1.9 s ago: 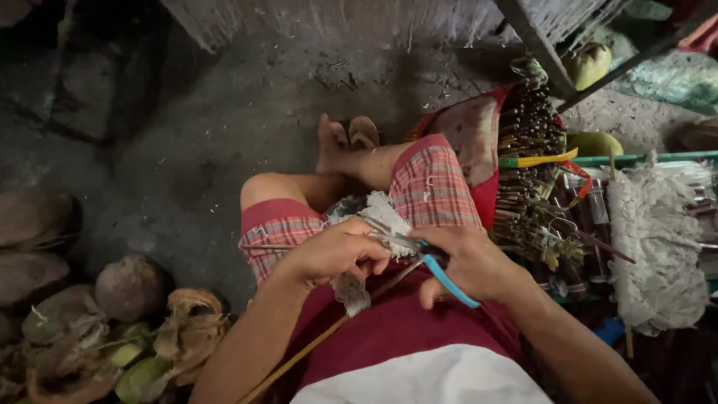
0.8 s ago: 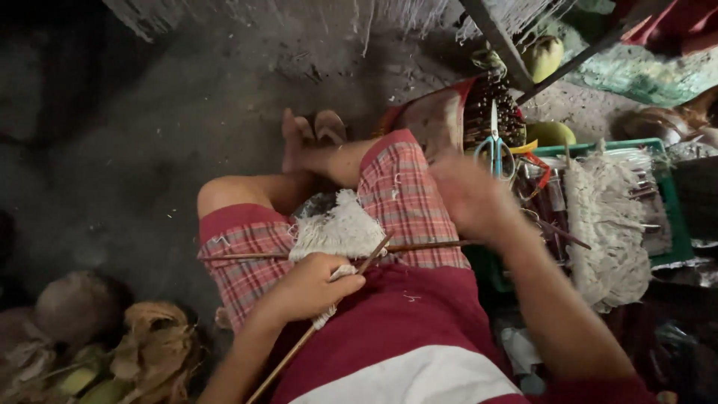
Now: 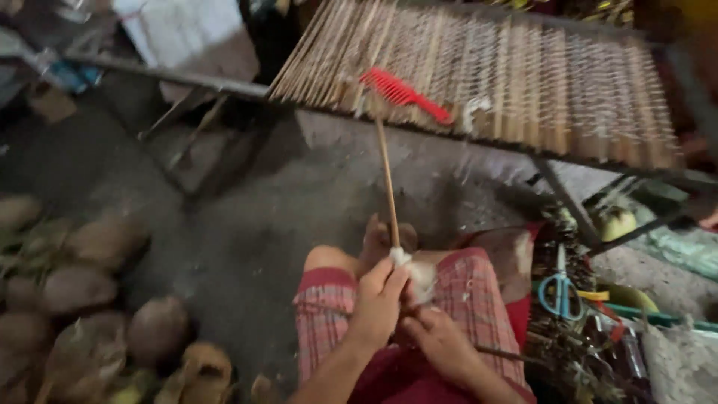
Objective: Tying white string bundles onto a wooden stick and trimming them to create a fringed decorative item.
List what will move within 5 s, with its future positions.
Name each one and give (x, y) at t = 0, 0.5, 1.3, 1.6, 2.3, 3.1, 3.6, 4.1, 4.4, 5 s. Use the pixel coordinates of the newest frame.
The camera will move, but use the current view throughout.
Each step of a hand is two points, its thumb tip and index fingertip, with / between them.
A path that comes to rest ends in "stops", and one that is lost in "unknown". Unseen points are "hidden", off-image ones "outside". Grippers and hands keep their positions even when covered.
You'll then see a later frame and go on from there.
light wooden stick: (392, 219) (439, 266) (391, 222) (407, 234) (389, 243) (386, 245) (364, 230) (366, 230) (365, 211) (373, 247)
white string bundle: (413, 275) (370, 311) (415, 242) (426, 253) (414, 252) (403, 242) (398, 246) (387, 256) (378, 237) (397, 273)
left hand: (405, 267)/(405, 288) (341, 315)/(341, 305) (401, 227)/(392, 224) (409, 237)/(402, 234) (406, 236)/(375, 263) (413, 245)/(375, 262) (409, 222)/(364, 238) (404, 223)/(365, 236) (395, 205)/(358, 220) (397, 240)/(367, 259)
right hand: (406, 321)/(412, 339) (558, 214)/(561, 188) (515, 202)/(517, 204) (435, 244)/(432, 247) (452, 231)/(449, 236) (421, 261)/(411, 250) (419, 265)/(409, 240) (410, 264)/(409, 230) (400, 279)/(417, 289) (429, 233)/(424, 239)

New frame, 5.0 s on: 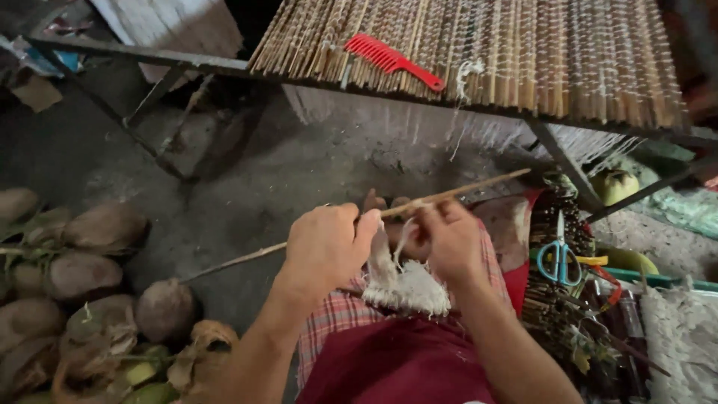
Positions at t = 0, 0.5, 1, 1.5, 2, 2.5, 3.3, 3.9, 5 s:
light wooden stick: (357, 224) (355, 226) (362, 226) (363, 227) (367, 227) (365, 228) (365, 231) (353, 234) (342, 233)
white string bundle: (384, 249) (382, 233) (380, 240) (385, 237) (384, 230) (385, 233) (391, 238) (388, 230) (381, 234)
right hand: (417, 207)/(412, 213) (408, 216)/(407, 221) (393, 235)/(395, 234) (403, 225)/(399, 227) (415, 216)/(416, 216) (409, 228)/(406, 226) (413, 225)/(408, 232) (414, 226)/(413, 230) (450, 206)/(435, 213)

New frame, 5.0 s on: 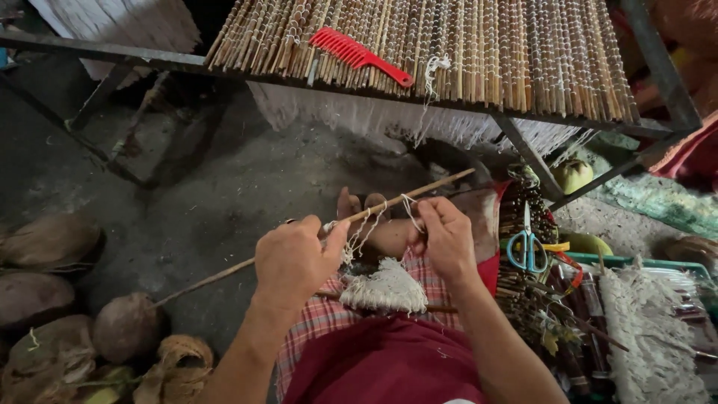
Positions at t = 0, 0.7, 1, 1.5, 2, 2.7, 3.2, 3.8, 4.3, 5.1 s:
light wooden stick: (316, 237) (314, 239) (315, 241) (324, 235) (295, 211) (277, 225) (295, 230) (353, 200) (364, 205) (372, 209)
white string bundle: (357, 236) (355, 241) (354, 244) (350, 253) (329, 242) (319, 235) (322, 242) (337, 233) (339, 246) (345, 241)
left hand: (344, 227)/(319, 245) (341, 228)/(318, 244) (342, 232)/(319, 246) (339, 233)/(316, 248) (315, 213)/(276, 237) (316, 211)/(285, 232) (329, 221)/(299, 239) (336, 216)/(303, 240) (334, 218)/(316, 246) (338, 219)/(316, 253)
right hand: (425, 205)/(411, 212) (428, 207)/(418, 209) (417, 224)/(411, 224) (457, 211)/(455, 213) (421, 228)/(419, 238) (393, 210)/(397, 179) (400, 202)/(404, 171) (395, 177)/(402, 197) (376, 208)/(376, 207) (356, 229)/(356, 228)

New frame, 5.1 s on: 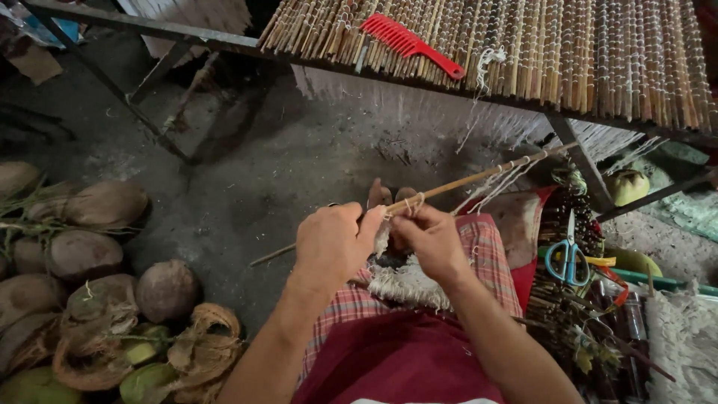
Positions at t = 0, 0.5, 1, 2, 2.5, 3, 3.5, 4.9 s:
light wooden stick: (415, 200) (412, 203) (402, 204) (409, 211) (395, 209) (375, 178) (372, 186) (430, 191)
white string bundle: (384, 230) (381, 232) (378, 231) (386, 237) (370, 239) (357, 225) (356, 229) (364, 234)
left hand: (381, 208)/(355, 239) (377, 208)/(355, 240) (374, 216)/(351, 237) (379, 219)/(355, 242) (366, 221)/(340, 238) (350, 192)/(318, 222) (352, 195)/(328, 221) (341, 217)/(318, 245)
right hand: (394, 219)/(395, 218) (378, 229)/(382, 227) (407, 223)/(405, 222) (444, 221)/(438, 226) (487, 204)/(484, 209) (440, 226)/(439, 235) (420, 215)/(425, 195) (428, 188)/(417, 195)

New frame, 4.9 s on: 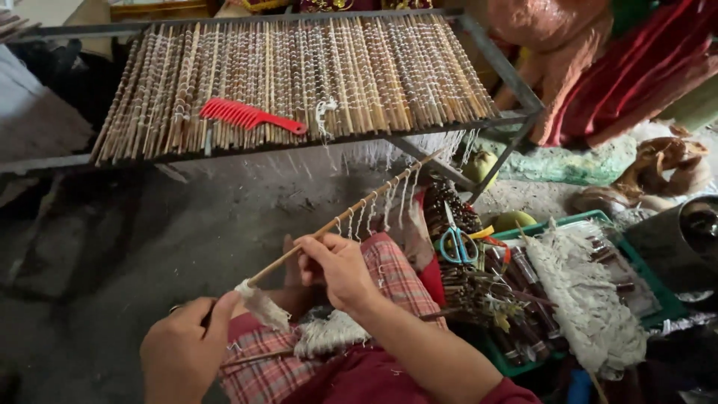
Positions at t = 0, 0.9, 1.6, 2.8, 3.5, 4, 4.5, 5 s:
light wooden stick: (309, 240) (323, 233) (316, 238) (318, 237) (316, 240) (313, 236) (316, 236) (340, 232)
white string bundle: (263, 305) (276, 295) (277, 297) (276, 295) (274, 296) (274, 293) (275, 293) (283, 297)
left hand: (232, 299)/(217, 338) (257, 291)/(246, 315) (263, 283)/(244, 307) (255, 286)/(239, 330) (262, 290)/(253, 317) (256, 289)/(242, 311) (258, 297)/(247, 322) (269, 293)/(253, 325)
right hand: (304, 239)/(297, 249) (293, 281)/(294, 276) (292, 277)/(291, 276) (283, 289)/(285, 284) (295, 269)/(298, 277) (313, 252)/(307, 259) (320, 244)/(318, 255) (337, 259)/(335, 267)

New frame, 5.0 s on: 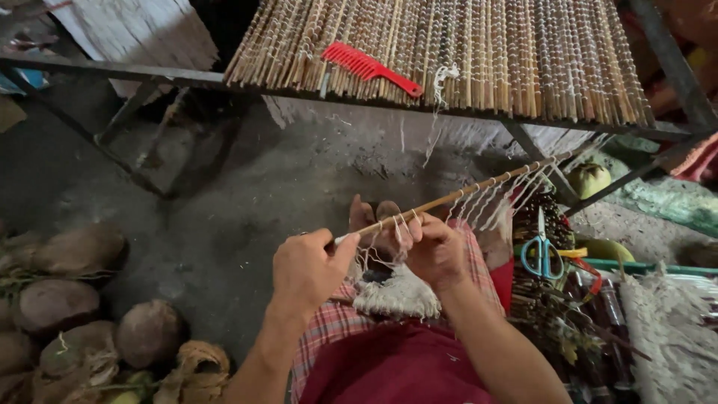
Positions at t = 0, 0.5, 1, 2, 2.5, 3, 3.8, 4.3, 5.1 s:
light wooden stick: (438, 203) (434, 197) (419, 164) (428, 174) (425, 185) (429, 178) (424, 184) (424, 188) (427, 183)
white string bundle: (365, 249) (351, 250) (336, 236) (348, 248) (350, 247) (349, 246) (350, 242) (348, 240) (357, 234)
left hand: (356, 241)/(332, 266) (348, 237)/(321, 252) (331, 209)/(304, 242) (339, 224)/(333, 215) (337, 226)/(329, 203) (334, 226)/(327, 202) (342, 235)/(327, 204) (340, 237)/(327, 201) (345, 231)/(324, 204)
right hand: (424, 230)/(420, 236) (444, 213)/(442, 217) (414, 237)/(415, 246) (359, 228)/(355, 232) (362, 237)/(362, 236) (365, 223)/(362, 227) (364, 232)/(362, 245) (357, 239)/(359, 249) (372, 221)/(369, 227)

